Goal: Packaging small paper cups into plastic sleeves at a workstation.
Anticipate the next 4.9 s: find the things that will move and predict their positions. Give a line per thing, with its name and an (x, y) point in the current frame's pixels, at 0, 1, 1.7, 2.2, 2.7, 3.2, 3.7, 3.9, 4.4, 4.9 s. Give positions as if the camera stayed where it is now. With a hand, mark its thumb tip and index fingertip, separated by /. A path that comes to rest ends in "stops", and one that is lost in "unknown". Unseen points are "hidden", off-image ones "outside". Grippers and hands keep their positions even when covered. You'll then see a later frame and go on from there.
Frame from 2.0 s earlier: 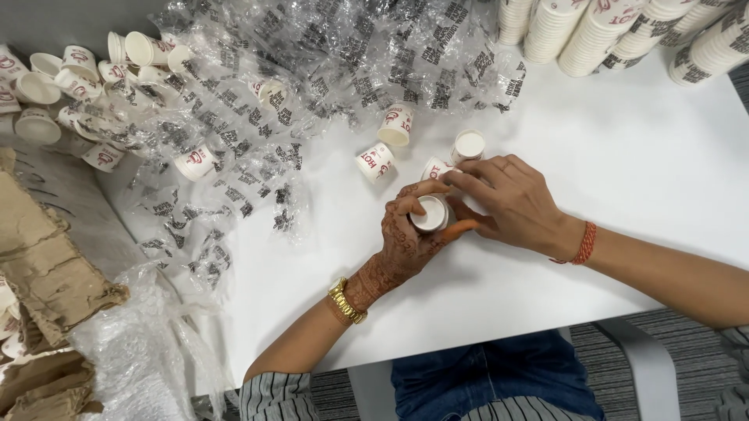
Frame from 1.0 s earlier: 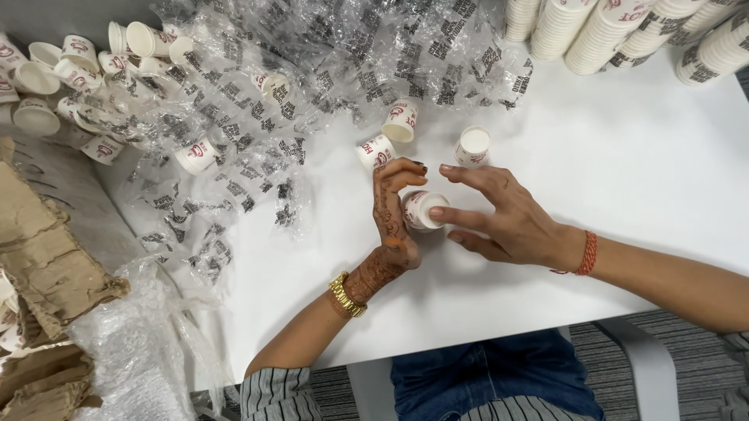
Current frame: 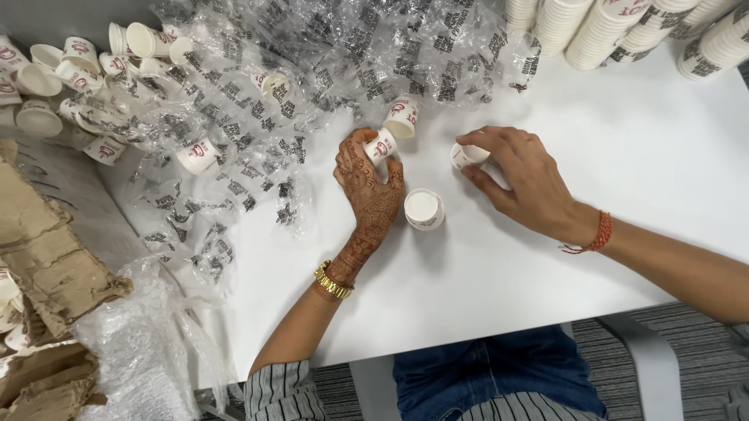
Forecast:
white paper cup with red print: (468, 154) (423, 213) hidden hidden hidden hidden hidden hidden hidden hidden
white paper cup with red print: (379, 145) (379, 173) (422, 197) (425, 201) (420, 206) (420, 206) hidden hidden hidden hidden
white paper cup with red print: (401, 117) (401, 117) (401, 117) (410, 123) (403, 127) (431, 144) (415, 203) (417, 206) (419, 204) (423, 207)
white paper cup with red print: (199, 156) (199, 156) (199, 156) (199, 156) (199, 156) (199, 156) (199, 156) (199, 156) (166, 144) (260, 113)
left hand: (392, 160)/(370, 134) (382, 190)/(367, 154) (439, 207)/(426, 183) (426, 207)/(432, 195) (419, 205)/(420, 181) (383, 215)/(393, 157) (337, 180)/(359, 147) (224, 106)/(200, 100) (183, 161)/(153, 127) (251, 135)/(221, 102)
right hand: (470, 175)/(470, 138) (443, 240)/(424, 208) (458, 207)/(466, 171) (405, 158)/(405, 122) (411, 151)/(414, 118) (442, 150)/(449, 123) (415, 220)/(418, 197) (415, 223)/(422, 201) (416, 223)/(421, 201) (421, 226)/(421, 182)

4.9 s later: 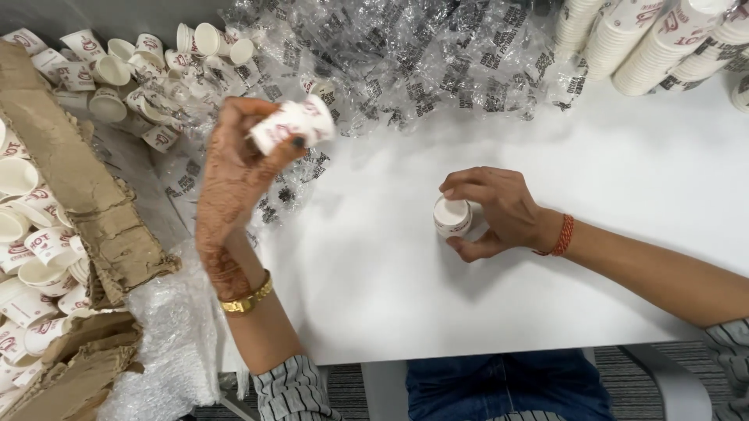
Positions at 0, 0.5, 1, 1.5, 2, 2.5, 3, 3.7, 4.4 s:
white paper cup with red print: (310, 119) (435, 183) (435, 183) (435, 183) (435, 183) (397, 174) (405, 203) (455, 209) (423, 203)
white paper cup with red print: (275, 133) (424, 153) (413, 142) (424, 172) (460, 213) hidden hidden hidden hidden
white paper cup with red print: hidden hidden (436, 143) (465, 135) (468, 142) (449, 217) stops
left hand: (299, 139)/(275, 109) (430, 171)/(427, 129) (429, 162)/(423, 110) (435, 186)/(421, 141) (467, 238)/(464, 185) (403, 196)/(381, 149) (412, 232)/(418, 173) (444, 241)/(453, 147) (437, 237)/(422, 177)
right hand: (448, 233)/(451, 191) (460, 181)/(460, 144) (455, 172)/(464, 130) (461, 160)/(474, 114) (466, 162)/(481, 125) (454, 234)/(456, 212) (446, 243)/(460, 191) (443, 240)/(463, 182) (441, 241)/(465, 177)

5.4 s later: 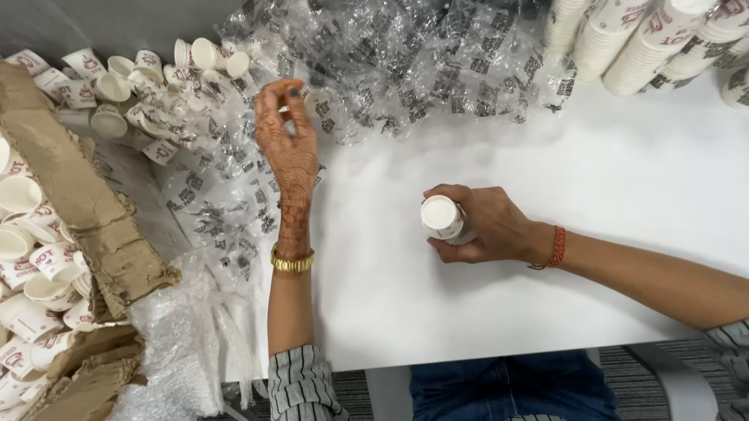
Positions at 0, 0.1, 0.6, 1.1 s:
white paper cup with red print: (316, 105) (316, 105) (314, 99) (267, 88)
left hand: (304, 94)/(311, 90) (285, 97)/(288, 87) (320, 97)/(306, 94) (285, 100)/(247, 73)

